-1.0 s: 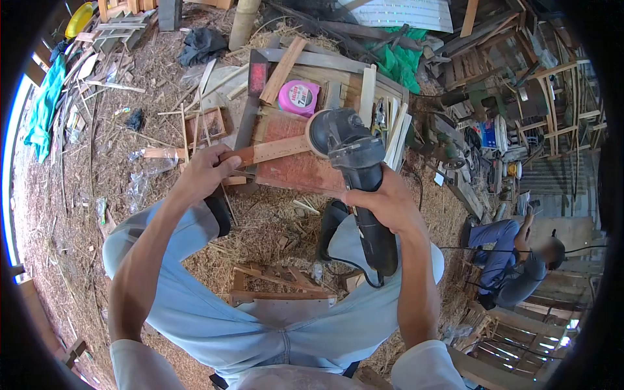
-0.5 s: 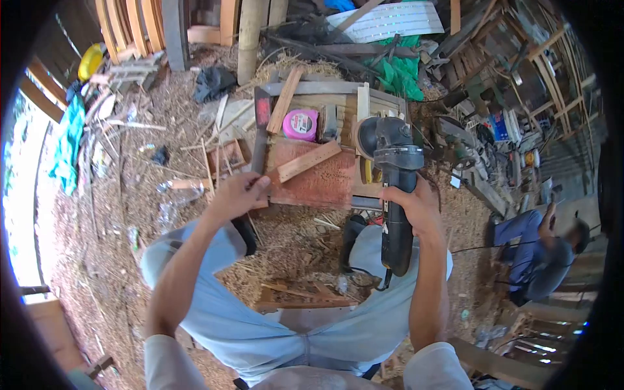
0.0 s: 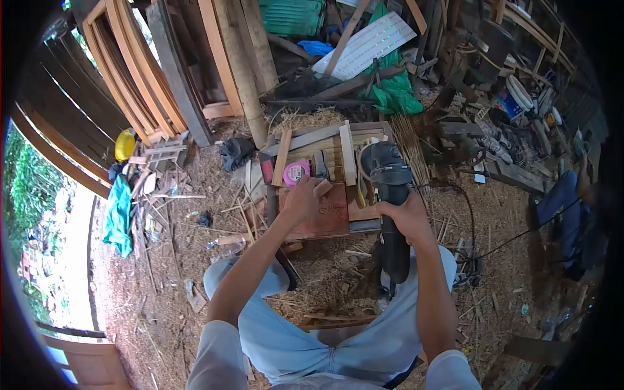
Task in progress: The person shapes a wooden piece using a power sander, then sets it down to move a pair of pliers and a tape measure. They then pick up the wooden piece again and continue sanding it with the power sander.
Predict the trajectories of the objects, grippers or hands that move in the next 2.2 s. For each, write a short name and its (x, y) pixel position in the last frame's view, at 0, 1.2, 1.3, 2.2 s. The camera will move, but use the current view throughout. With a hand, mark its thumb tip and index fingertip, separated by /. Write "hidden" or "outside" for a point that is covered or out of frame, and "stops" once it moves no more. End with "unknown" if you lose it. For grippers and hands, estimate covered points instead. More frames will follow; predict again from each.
black angle grinder sander: (392, 203) (334, 229) (331, 229) (328, 231)
short reddish wooden slat: (320, 189) (292, 214) (292, 221) (293, 222)
left hand: (321, 190)/(315, 179) (278, 236)/(272, 223) stops
right hand: (379, 204)/(386, 190) (326, 245)/(332, 221) (324, 247)/(330, 222) (321, 246)/(328, 224)

